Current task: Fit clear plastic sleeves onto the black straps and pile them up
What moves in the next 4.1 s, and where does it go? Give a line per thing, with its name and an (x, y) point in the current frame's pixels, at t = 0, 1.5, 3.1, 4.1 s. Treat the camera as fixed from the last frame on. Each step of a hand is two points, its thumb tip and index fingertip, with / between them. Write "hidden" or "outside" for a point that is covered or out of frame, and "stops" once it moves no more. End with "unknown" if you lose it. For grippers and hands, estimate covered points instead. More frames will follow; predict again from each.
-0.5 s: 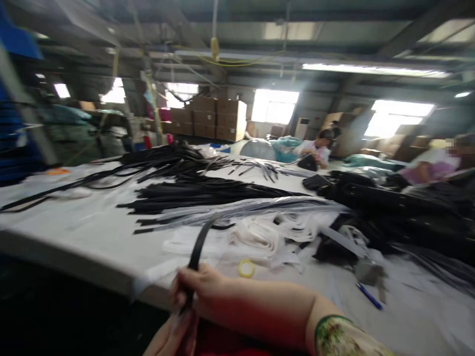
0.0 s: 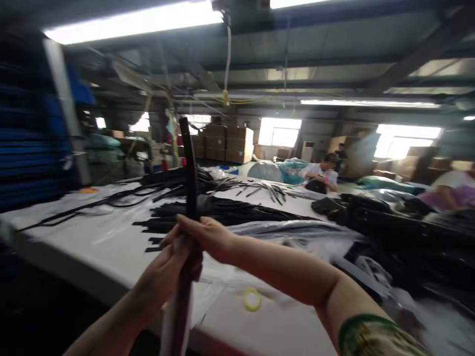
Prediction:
black straps in clear sleeves: (186, 272) (202, 258) (284, 209) (265, 225)
left hand: (200, 241)/(197, 262) (211, 146)/(223, 176) (208, 241)/(203, 224) (212, 318)/(219, 300)
right hand: (178, 209)/(177, 227) (190, 126)/(185, 148) unknown

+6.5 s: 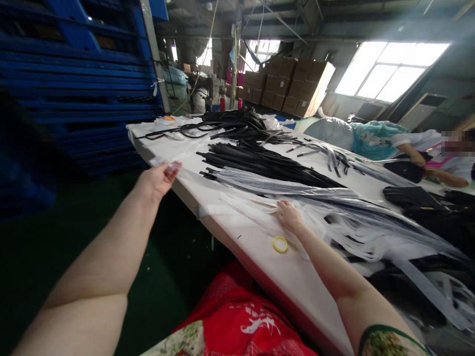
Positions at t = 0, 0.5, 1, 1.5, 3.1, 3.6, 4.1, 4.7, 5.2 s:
clear plastic sleeve: hidden hidden (95, 204) (197, 260) (207, 245) (147, 256) (12, 281) (200, 263) (232, 209)
clear plastic sleeve: hidden hidden hidden hidden (240, 203) (181, 220) (42, 260) (209, 256) (236, 207)
right hand: (280, 214)/(277, 203) (281, 210)/(286, 197) (253, 197)/(255, 196) (253, 193)/(253, 189) (280, 221)/(282, 203) (287, 222)/(292, 204) (253, 219)/(254, 205) (222, 240)/(221, 248) (247, 199)/(244, 200)

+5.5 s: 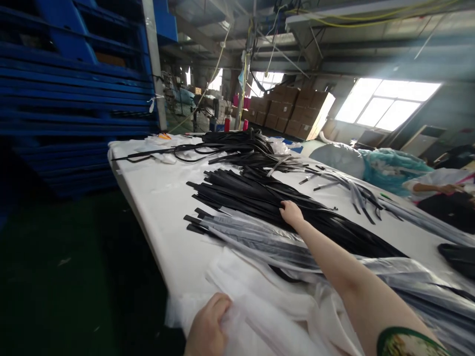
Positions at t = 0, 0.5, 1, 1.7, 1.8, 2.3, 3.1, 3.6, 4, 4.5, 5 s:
clear plastic sleeve: (226, 321) (233, 317) outside hidden hidden hidden hidden hidden hidden hidden hidden
clear plastic sleeve: (232, 319) (238, 314) outside hidden hidden hidden hidden hidden hidden hidden hidden
pair of black straps: hidden (310, 219) (359, 295) outside outside outside hidden outside outside outside outside
left hand: (215, 330)/(235, 311) (220, 321)/(233, 315) unknown
right hand: (281, 209)/(281, 204) (273, 212)/(273, 211) outside unknown

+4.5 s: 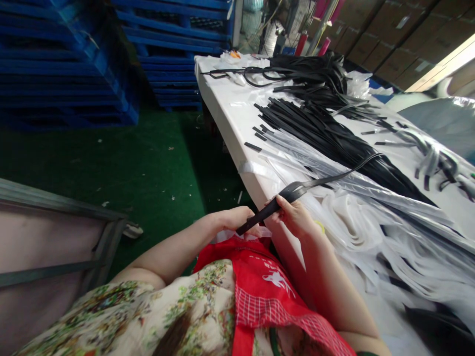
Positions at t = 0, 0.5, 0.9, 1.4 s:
clear plastic sleeve: (224, 235) (233, 236) (228, 244) (224, 233)
clear plastic sleeve: (251, 234) (249, 236) (250, 239) (243, 228)
left hand: (264, 236)/(256, 237) (264, 235)/(252, 239) (271, 226)/(265, 238) (264, 218)/(258, 220)
right hand: (277, 197)/(270, 206) (273, 203)/(268, 206) (267, 205)/(264, 209) (280, 214)/(279, 207)

